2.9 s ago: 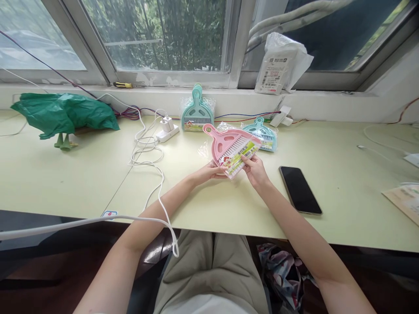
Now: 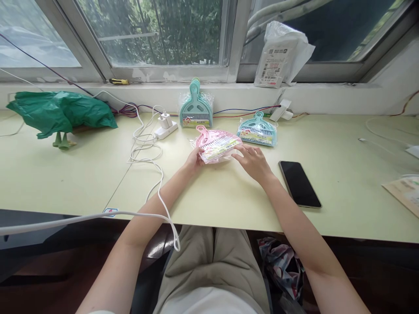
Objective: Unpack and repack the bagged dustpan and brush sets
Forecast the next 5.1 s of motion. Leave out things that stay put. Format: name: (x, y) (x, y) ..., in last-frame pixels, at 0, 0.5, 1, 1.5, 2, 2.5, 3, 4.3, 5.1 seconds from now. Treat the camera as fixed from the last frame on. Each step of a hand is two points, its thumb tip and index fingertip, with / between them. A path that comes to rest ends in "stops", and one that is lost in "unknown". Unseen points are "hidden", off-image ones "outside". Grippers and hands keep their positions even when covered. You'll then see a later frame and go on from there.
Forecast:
bagged pink dustpan and brush set: (217, 145) (216, 144) (217, 146) (220, 145) (225, 146) (227, 145) (228, 144) (228, 145) (233, 136)
left hand: (207, 150)/(209, 139) (207, 149)/(212, 138) (208, 151)/(213, 141) (207, 151)/(213, 143) (214, 157)/(219, 148) (215, 163)/(223, 156) (218, 168)/(224, 153) (218, 166)/(221, 150) (221, 156)/(219, 155)
right hand: (243, 157)/(231, 154) (247, 154)/(238, 148) (241, 154)/(237, 145) (240, 153)/(240, 144) (250, 146)/(244, 146) (249, 146)/(245, 148) (249, 147)/(247, 148) (245, 151)/(244, 149) (249, 147)/(250, 145)

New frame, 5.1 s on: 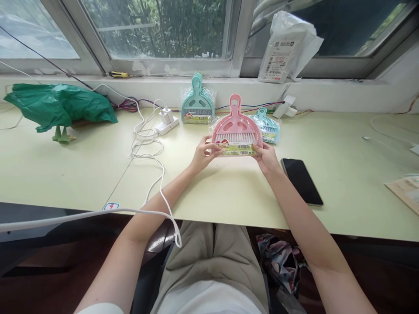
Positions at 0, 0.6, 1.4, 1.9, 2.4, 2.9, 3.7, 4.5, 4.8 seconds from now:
bagged pink dustpan and brush set: (236, 132) (231, 131) (232, 134) (234, 135) (232, 135) (231, 136) (231, 139) stops
left hand: (224, 152)/(222, 151) (216, 144)/(202, 129) (220, 147)/(218, 143) (220, 147)/(220, 144) (221, 149)/(219, 147) (219, 150)/(217, 146) (215, 149)/(216, 145) (217, 150)/(213, 141) (215, 150)/(213, 142)
right hand: (252, 143)/(253, 141) (247, 146)/(247, 143) (241, 148)/(245, 138) (244, 146)/(246, 142) (244, 146)/(246, 141) (243, 147)/(245, 142) (246, 148)/(245, 148) (243, 148)/(243, 148) (238, 152)/(243, 147)

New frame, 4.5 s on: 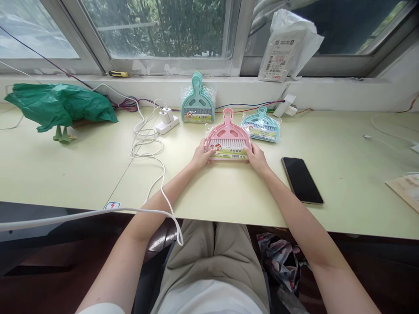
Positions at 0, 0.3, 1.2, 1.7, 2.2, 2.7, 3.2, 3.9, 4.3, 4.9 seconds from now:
bagged pink dustpan and brush set: (228, 140) (229, 140) (229, 140) (229, 140) (261, 131) (260, 126) stops
left hand: (218, 149)/(213, 140) (216, 149)/(213, 141) (211, 151)/(212, 140) (212, 145)/(213, 139) (209, 142)/(214, 144) (202, 141)/(207, 146) (202, 143)/(207, 147) (187, 138)/(193, 141) (183, 136)/(189, 138) (188, 138)/(193, 140)
right hand: (244, 147)/(243, 147) (238, 151)/(243, 146) (245, 150)/(243, 145) (246, 149)/(243, 145) (275, 142)/(273, 139) (282, 132)/(281, 129) (276, 134)/(278, 130) (279, 127)/(280, 125) (235, 125)/(235, 119) (207, 125)/(214, 118)

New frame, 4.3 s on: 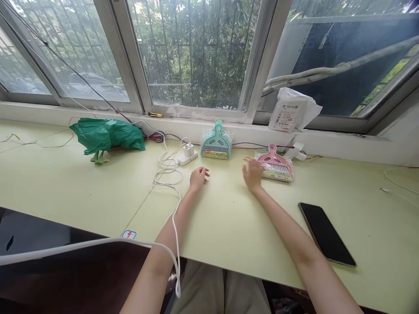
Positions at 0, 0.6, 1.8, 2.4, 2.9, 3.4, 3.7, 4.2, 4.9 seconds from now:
teal dustpan: (216, 143) (217, 144) (211, 160) (196, 160) (200, 160) stops
teal hand brush: (216, 142) (217, 143) (211, 159) (196, 159) (200, 160) stops
clear plastic bag: (216, 144) (217, 145) (210, 162) (196, 161) (200, 162) stops
colorful paper label card: (215, 154) (215, 155) (212, 174) (201, 169) (205, 170) stops
left hand: (204, 170)/(208, 172) (208, 171)/(212, 174) (198, 163)/(199, 166) (184, 165)/(185, 166) (187, 164)/(189, 165) stops
right hand: (252, 165)/(252, 159) (224, 160)/(231, 155) (231, 168)/(224, 173) (217, 162)/(214, 157) (216, 165)/(215, 155) (217, 166)/(214, 160) (214, 166)/(211, 157) (213, 161)/(213, 151) (221, 157)/(216, 150)

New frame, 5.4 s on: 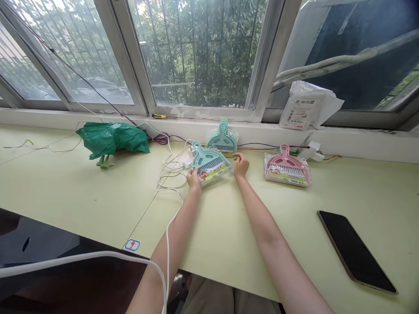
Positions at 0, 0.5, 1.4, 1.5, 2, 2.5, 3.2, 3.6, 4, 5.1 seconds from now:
teal dustpan: (215, 167) (226, 170) (247, 177) (251, 179) (255, 184) (256, 192) (257, 192) (270, 186) (262, 190) (256, 197)
teal hand brush: (215, 166) (226, 169) (246, 175) (249, 176) (253, 183) (254, 191) (255, 190) (268, 185) (261, 189) (253, 195)
clear plastic bag: (217, 169) (229, 174) (258, 186) (261, 188) (266, 194) (266, 200) (262, 196) (238, 179) (228, 187) (228, 187)
colorful paper label card: (220, 178) (229, 183) (257, 190) (260, 191) (273, 198) (276, 202) (277, 202) (288, 198) (282, 200) (305, 192)
right hand: (240, 159)/(233, 155) (244, 187)/(239, 181) (263, 191)/(260, 190) (265, 190)/(266, 188) (271, 190)/(273, 182) (269, 191)/(271, 186) (271, 191)/(272, 185) (283, 188)/(286, 184) (277, 189)/(279, 185) (318, 192)/(294, 188)

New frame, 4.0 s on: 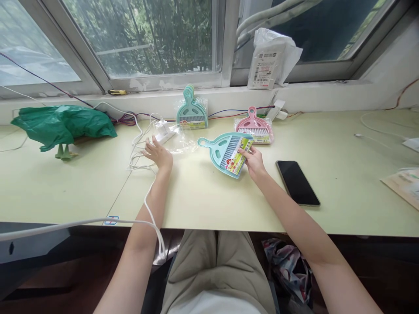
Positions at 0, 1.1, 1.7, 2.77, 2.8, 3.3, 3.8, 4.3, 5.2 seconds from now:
teal dustpan: (227, 153) (222, 160) (226, 166) (225, 172) (225, 172) (225, 173) (215, 167) stops
teal hand brush: (227, 152) (220, 159) (224, 165) (223, 169) (223, 169) (246, 158) (247, 164) (247, 169) (249, 168)
colorful paper label card: (239, 156) (261, 147) (289, 158) stops
left hand: (164, 150)/(157, 136) (208, 154)/(207, 159) (214, 159)/(216, 163) (215, 157)/(219, 165) (215, 157)/(219, 165) (213, 158)/(213, 167) (200, 157)/(202, 158) (197, 153)/(198, 157) (198, 155)/(195, 160)
right hand: (239, 149)/(242, 146) (273, 145)/(257, 146) (293, 152)/(284, 146) (225, 159)/(228, 164) (226, 159)/(228, 164) (238, 143)/(236, 152) unknown

